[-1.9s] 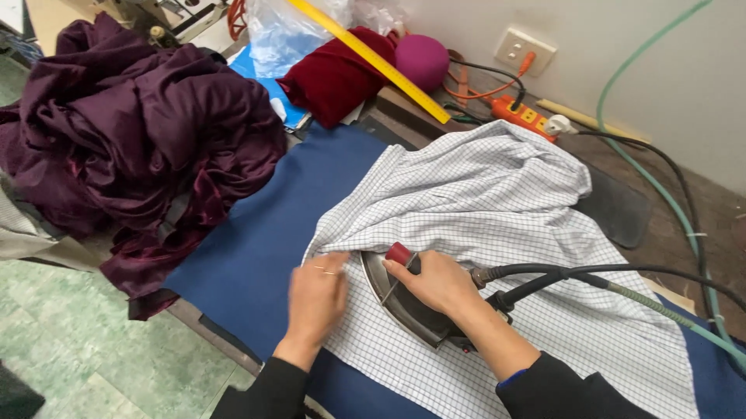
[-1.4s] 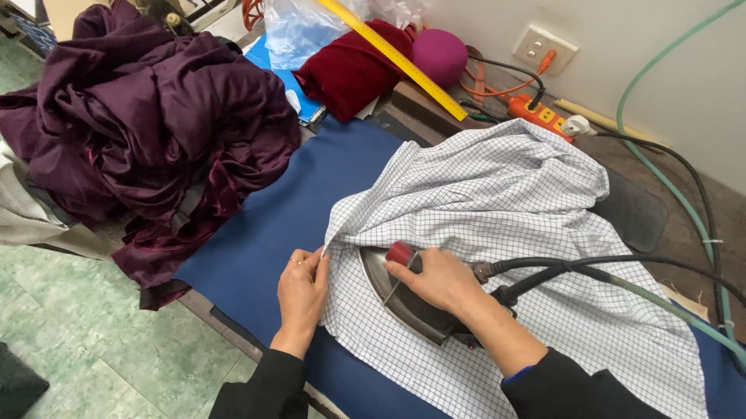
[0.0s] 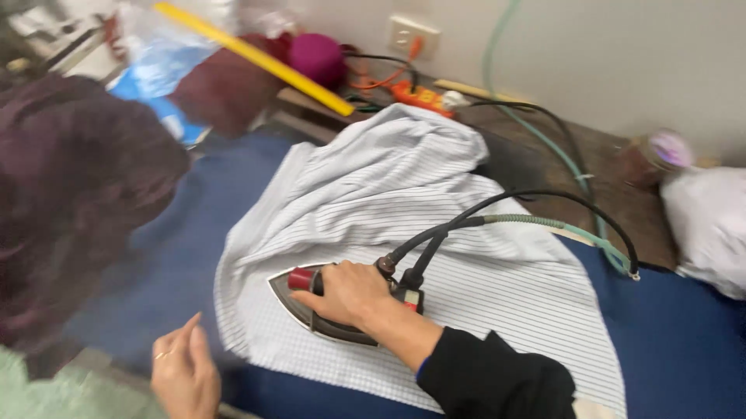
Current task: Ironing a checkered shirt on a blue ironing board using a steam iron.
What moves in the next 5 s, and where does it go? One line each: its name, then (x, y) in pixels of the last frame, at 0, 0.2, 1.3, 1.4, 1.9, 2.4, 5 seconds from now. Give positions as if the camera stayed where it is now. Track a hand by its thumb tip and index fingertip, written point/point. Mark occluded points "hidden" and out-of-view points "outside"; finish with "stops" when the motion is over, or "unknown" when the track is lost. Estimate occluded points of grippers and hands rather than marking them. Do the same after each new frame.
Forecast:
steam iron with black handle: (342, 303) (389, 291) (625, 386) (610, 385) (469, 363) (300, 341) (543, 192)
left hand: (196, 331)/(198, 316) (267, 307)/(268, 289) (342, 298)/(321, 270) (332, 304)/(314, 274) (228, 359)/(208, 331) outside/(97, 402) unknown
right hand: (292, 296)/(336, 291) (350, 271)/(387, 279) (617, 366)/(625, 382) (600, 372)/(619, 387) (442, 357)/(470, 357) (250, 339)/(293, 336) (540, 152)/(546, 168)

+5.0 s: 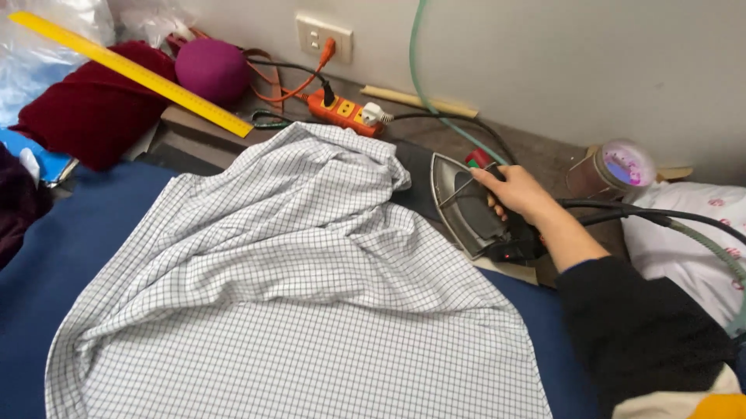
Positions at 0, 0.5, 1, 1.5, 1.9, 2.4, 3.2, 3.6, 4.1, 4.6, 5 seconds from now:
white checkered shirt: (297, 291) (297, 291) (310, 314) (297, 331) (292, 404) (287, 406) (273, 396) (296, 349) (309, 371) (295, 406) (290, 397)
right hand: (472, 170)/(483, 187) (564, 361)/(560, 358) outside outside outside outside (430, 342)/(433, 340) (579, 364)/(579, 363) outside outside outside

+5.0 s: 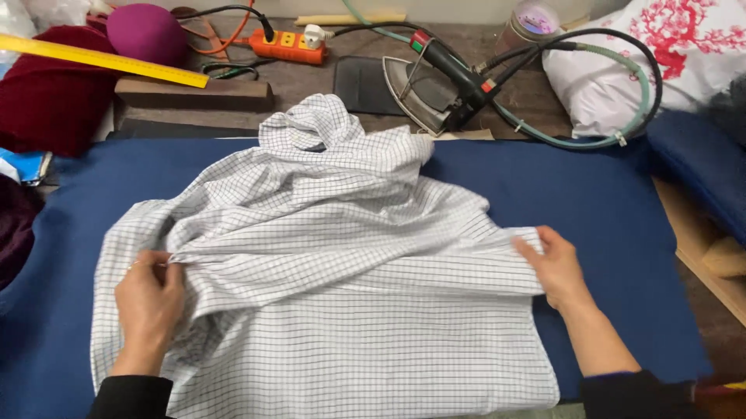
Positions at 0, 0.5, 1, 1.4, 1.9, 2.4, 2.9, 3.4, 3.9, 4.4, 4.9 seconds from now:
white checkered shirt: (326, 274) (316, 263) (323, 263) (315, 270) (317, 279) (325, 278) (332, 274) (333, 276) (335, 269) (335, 265) (337, 275)
left hand: (177, 265)/(175, 263) (241, 269)/(224, 245) (189, 216)/(194, 213) (244, 312)/(230, 329) (229, 322)/(221, 309) (230, 323)/(231, 305) (254, 367)/(237, 345) (277, 277)/(263, 266) (279, 251)/(261, 236) (276, 321)/(272, 322) (264, 353)/(258, 321)
right hand: (511, 244)/(520, 249) (468, 192)/(470, 197) (485, 151)/(492, 145) (529, 231)/(528, 240) (507, 308)/(510, 324) (523, 297)/(531, 307) (530, 266)/(538, 266) (461, 184)/(470, 176) (510, 165)/(508, 160) (511, 205)/(517, 202) (483, 283)/(481, 251)

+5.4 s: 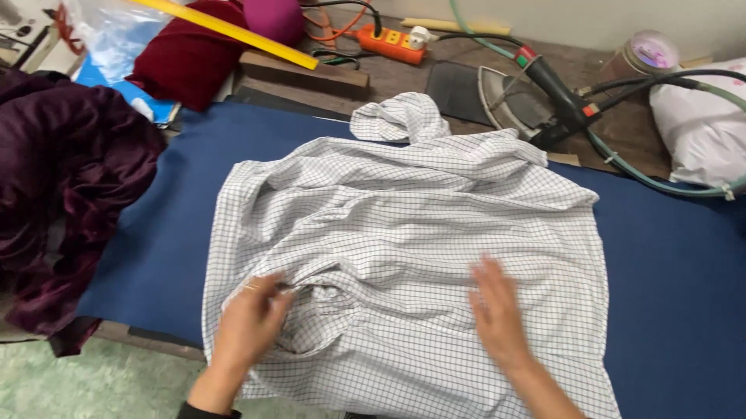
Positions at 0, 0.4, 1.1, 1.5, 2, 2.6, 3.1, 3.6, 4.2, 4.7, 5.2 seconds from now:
white checkered shirt: (408, 268) (411, 265) (439, 253) (458, 255) (462, 246) (435, 255) (433, 250) (396, 267) (391, 256) (403, 252) (405, 255)
left hand: (289, 296)/(283, 279) (215, 279)/(204, 271) (433, 324)/(438, 304) (335, 251)/(340, 241) (358, 262)/(361, 248) (176, 415)/outside (329, 322)/(297, 293) (173, 259)/(174, 239) (305, 237)/(305, 227) (302, 173)/(291, 167) (261, 261)/(263, 251)
right hand: (471, 294)/(470, 266) (380, 311)/(369, 297) (414, 268)/(418, 250) (505, 254)/(489, 252) (537, 217)/(507, 209) (520, 177)/(479, 174) (409, 146)/(379, 141) (521, 206)/(516, 204) (570, 237)/(581, 238) (603, 188)/(613, 191) (599, 295)/(598, 299)

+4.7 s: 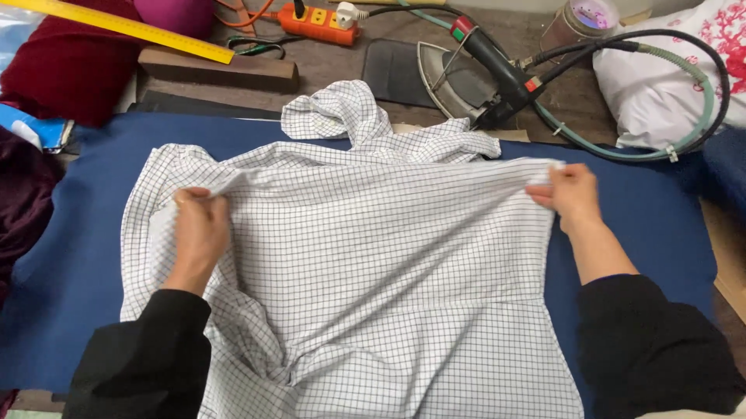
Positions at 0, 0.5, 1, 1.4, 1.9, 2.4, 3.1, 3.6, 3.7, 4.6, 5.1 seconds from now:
white checkered shirt: (350, 268) (352, 270) (350, 278) (346, 277) (359, 269) (348, 257) (356, 228) (352, 232) (354, 234) (362, 252) (341, 254)
left hand: (218, 199)/(204, 194) (184, 307)/(187, 294) (230, 355)/(231, 348) (208, 342)/(177, 332) (233, 333)/(238, 312) (271, 215)/(267, 196) (279, 155)/(269, 143) (266, 183)/(264, 177) (261, 195)/(260, 190) (170, 271)/(138, 269) (135, 267)/(123, 262)
right hand: (551, 171)/(561, 171) (555, 282)/(555, 284) (532, 298)/(542, 321) (525, 305)/(538, 321) (561, 320)/(579, 330) (504, 170)/(509, 166) (527, 133)/(524, 137) (531, 175)/(547, 168) (529, 180)/(543, 172) (384, 277)/(381, 273) (202, 378)/(229, 382)

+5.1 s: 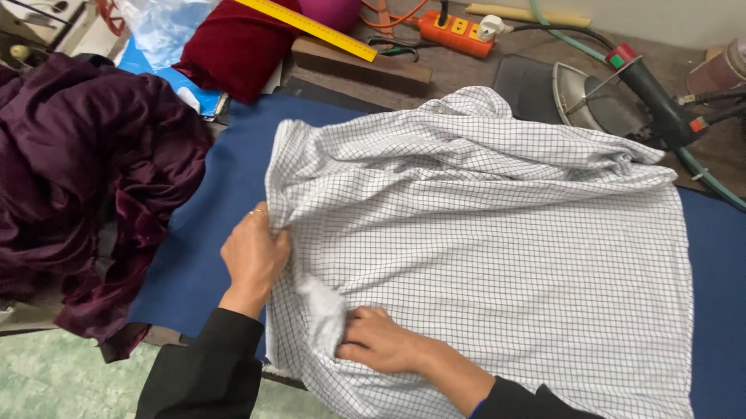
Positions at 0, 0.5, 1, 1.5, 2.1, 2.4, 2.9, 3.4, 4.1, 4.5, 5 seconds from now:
white checkered shirt: (478, 262) (478, 261) (475, 264) (463, 252) (484, 243) (508, 242) (508, 242) (508, 242) (480, 251) (459, 257) (436, 247)
left hand: (281, 235)/(271, 228) (343, 313)/(332, 299) (352, 353)/(348, 357) (350, 361)/(350, 352) (363, 360)/(347, 354) (431, 337)/(422, 324) (382, 241)/(359, 207) (301, 228)/(273, 203) (301, 232)/(279, 207) (332, 259)/(335, 229) (419, 378)/(401, 374)
right hand: (336, 351)/(353, 361) (434, 314)/(422, 313) (656, 321)/(653, 320) (664, 349)/(684, 371) (676, 347)/(690, 366) (663, 309)/(679, 291) (666, 252)/(680, 226) (562, 279)/(575, 244) (365, 359)/(350, 334) (461, 331)/(449, 295) (687, 365)/(705, 377)

